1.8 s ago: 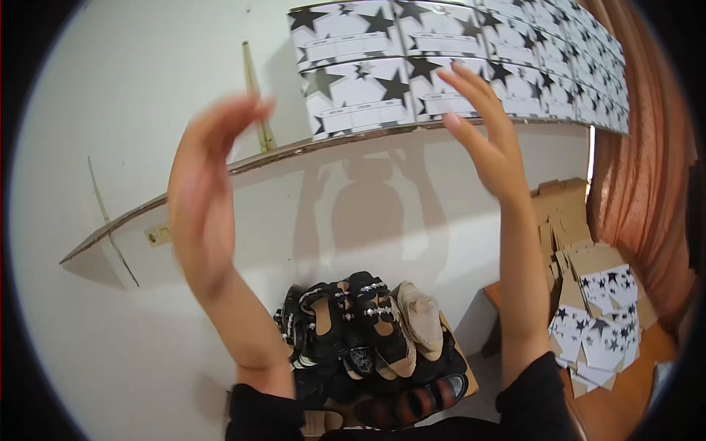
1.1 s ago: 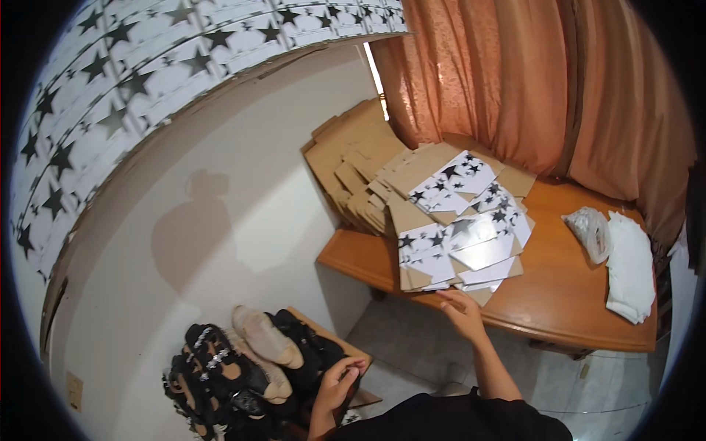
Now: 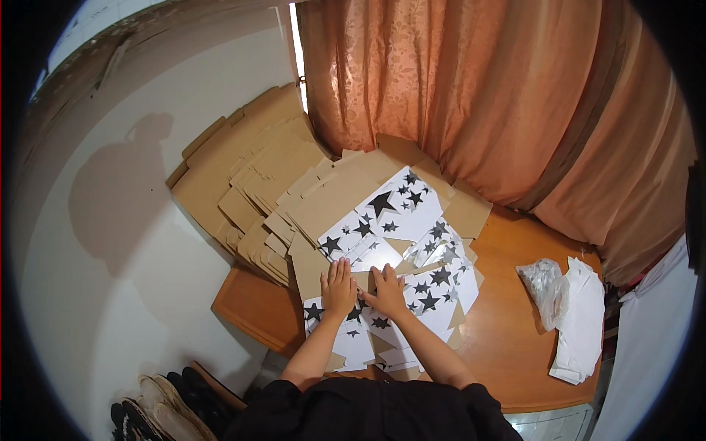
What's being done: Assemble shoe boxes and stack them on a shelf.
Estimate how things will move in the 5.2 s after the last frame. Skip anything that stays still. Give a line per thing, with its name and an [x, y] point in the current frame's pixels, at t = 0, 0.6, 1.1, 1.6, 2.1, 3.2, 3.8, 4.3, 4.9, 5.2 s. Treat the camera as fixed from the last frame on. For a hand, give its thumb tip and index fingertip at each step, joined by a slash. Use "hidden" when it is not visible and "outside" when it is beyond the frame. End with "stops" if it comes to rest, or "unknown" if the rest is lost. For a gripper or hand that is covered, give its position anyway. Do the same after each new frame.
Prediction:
star-patterned shoe box: [370, 209] [370, 209] [366, 214] [405, 200] [455, 297] [498, 356] [482, 359] [483, 355] [482, 349] [505, 351]
left hand: [355, 281]/[349, 260] [355, 287]/[353, 267] [360, 275]/[366, 265] [342, 241]/[335, 237] [355, 294]/[353, 261] [473, 318]/[476, 314] [453, 330]/[456, 329] [471, 313]/[474, 308] [442, 301]/[436, 295] [494, 337]/[491, 310]
right hand: [363, 292]/[376, 267] [364, 289]/[372, 266] [382, 276]/[380, 270] [459, 262]/[485, 243] [566, 297]/[550, 282] [568, 328]/[557, 323] [533, 338]/[528, 335] [532, 329]/[525, 335] [540, 324]/[531, 332] [556, 330]/[546, 330]

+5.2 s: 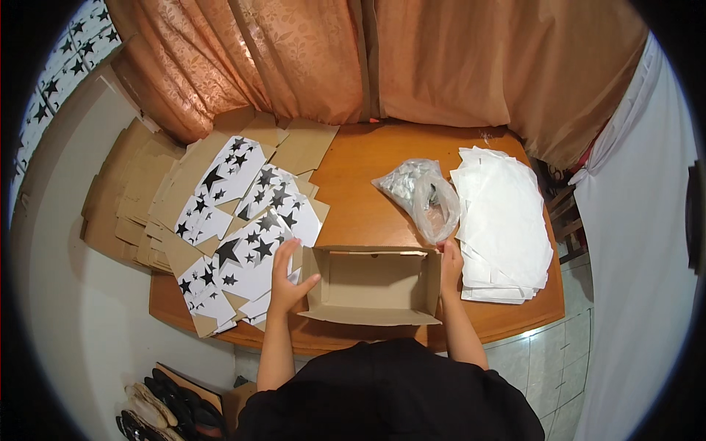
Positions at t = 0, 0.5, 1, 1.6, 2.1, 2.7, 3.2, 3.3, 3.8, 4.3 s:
left hand: [313, 273]/[300, 243] [325, 278]/[325, 257] [337, 292]/[330, 263] [354, 276]/[351, 275] [359, 280]/[354, 278] [294, 268]/[288, 256] [332, 272]/[320, 257] [330, 270]/[315, 256] [347, 272]/[313, 246] [311, 257]/[317, 254]
right hand: [448, 243]/[438, 246] [420, 269]/[426, 236] [450, 265]/[456, 233] [439, 264]/[433, 241] [417, 273]/[436, 240] [425, 257]/[422, 247] [427, 256]/[430, 242] [425, 257]/[428, 247] [403, 274]/[420, 243] [439, 254]/[426, 262]

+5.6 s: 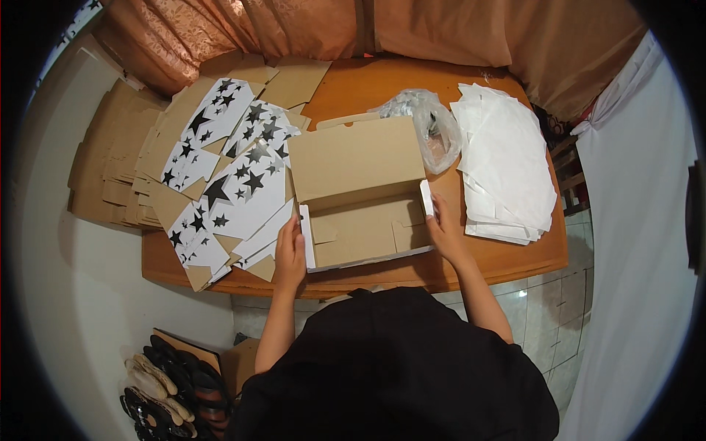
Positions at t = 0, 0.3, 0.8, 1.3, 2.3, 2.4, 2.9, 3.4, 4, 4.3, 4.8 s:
white tissue paper sheet: [506, 161] [506, 161] [506, 161] [506, 161] [506, 161] [506, 164] [507, 160] [519, 181] [370, 180] [362, 214] [369, 210]
left hand: [304, 237]/[295, 218] [327, 279]/[323, 267] [331, 263]/[331, 253] [367, 257]/[361, 229] [393, 191]/[390, 183] [415, 193]/[411, 185] [469, 204]/[460, 182] [476, 192]/[481, 188] [298, 183]/[299, 185] [303, 158]/[299, 162] [327, 170]/[315, 154]
right hand: [432, 221]/[437, 197] [423, 258]/[424, 242] [401, 245]/[401, 237] [377, 260]/[370, 229] [479, 188]/[488, 176] [474, 193]/[485, 174] [495, 189]/[493, 187] [552, 217]/[568, 200] [444, 216]/[441, 217] [417, 205]/[419, 209] [410, 206]/[418, 208]

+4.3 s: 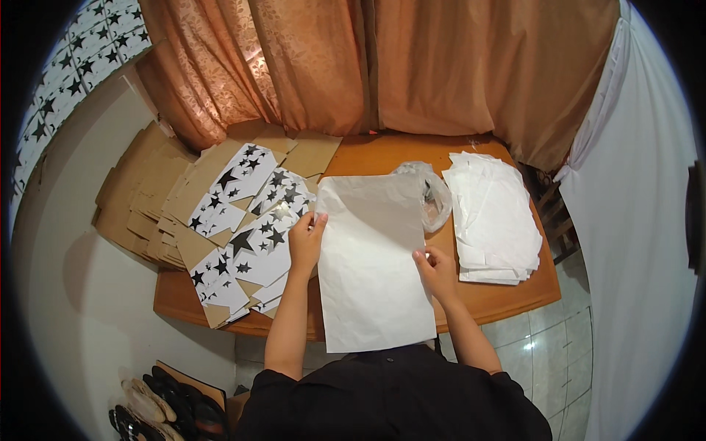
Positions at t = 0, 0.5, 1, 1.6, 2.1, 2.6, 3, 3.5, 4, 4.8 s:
white tissue paper sheet: [373, 262] [377, 263] [376, 266] [379, 276] [376, 280] [378, 286] [377, 278] [381, 273] stops
left hand: [328, 215]/[323, 219] [343, 229]/[334, 215] [387, 281]/[401, 267] [387, 292]/[401, 281] [398, 284]/[407, 269] [364, 293]/[368, 278] [393, 289]/[393, 296] [365, 302]/[361, 297] [357, 279]/[349, 277] [354, 259]/[354, 245]
right hand: [417, 253]/[419, 257] [412, 260]/[419, 261] [433, 264]/[441, 255] [412, 319]/[411, 304] [412, 307]/[411, 302] [417, 305]/[415, 301] [416, 302]/[416, 298] [415, 275]/[418, 273] [413, 266]/[412, 261] [407, 245]/[407, 237]

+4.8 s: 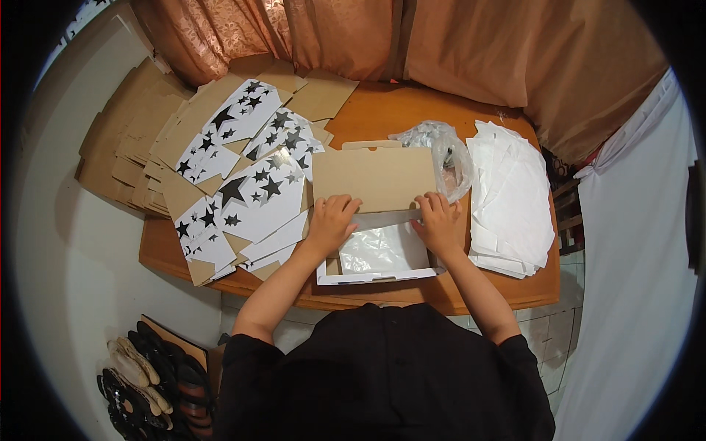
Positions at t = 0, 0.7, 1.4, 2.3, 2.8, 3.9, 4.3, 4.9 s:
star-patterned shoe box: [375, 213] [375, 213] [375, 213] [375, 213] [375, 213] [373, 251] [377, 252] [378, 251]
small silica gel packet: hidden hidden hidden [463, 178] [386, 254] [386, 254] hidden hidden
left hand: [356, 223]/[358, 208] [349, 255]/[349, 253] [396, 263]/[387, 251] [394, 261]/[382, 251] [382, 266]/[371, 264] [379, 295]/[383, 287] [372, 302]/[378, 292] [363, 297]/[366, 285]
right hand: [417, 215]/[419, 206] [418, 243]/[413, 242] [433, 204]/[433, 201] [460, 177]/[461, 177] [405, 239]/[408, 231] [425, 227]/[474, 204] [408, 275]/[441, 249] [408, 281]/[423, 260]

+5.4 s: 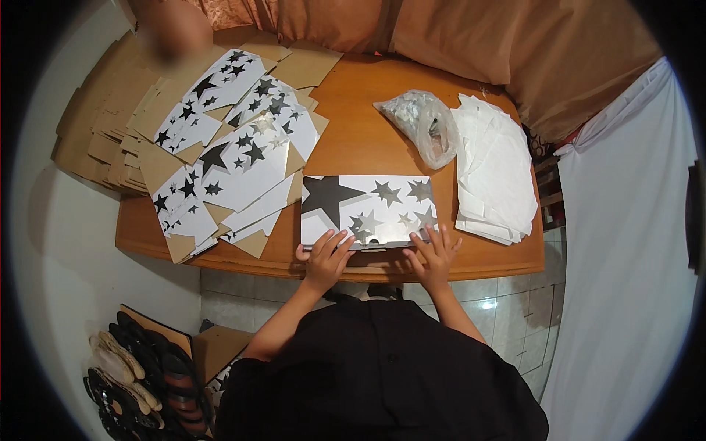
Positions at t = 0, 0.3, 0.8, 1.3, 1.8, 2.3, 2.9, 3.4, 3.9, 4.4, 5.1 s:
star-patterned shoe box: [370, 212] [370, 211] [370, 210] [370, 210] [369, 211] [369, 211] [368, 209] [370, 207] [368, 210] [373, 220] [300, 337]
left hand: [350, 252]/[351, 238] [351, 251]/[350, 237] [346, 246]/[350, 236] [351, 247]/[351, 241] [352, 246]/[350, 241] [352, 246]/[350, 241] [352, 247]/[351, 241] [351, 246]/[353, 239] [343, 252]/[345, 241] [393, 265]/[361, 255] [335, 369]/[315, 347]
right hand: [408, 250]/[412, 236] [399, 247]/[401, 234] [400, 247]/[400, 236] [406, 245]/[405, 238] [379, 253]/[379, 246] [378, 250]/[379, 243] [383, 245]/[385, 231] [379, 243]/[385, 230] [408, 184]/[414, 169] [420, 211]/[415, 202] [387, 338]/[335, 296]

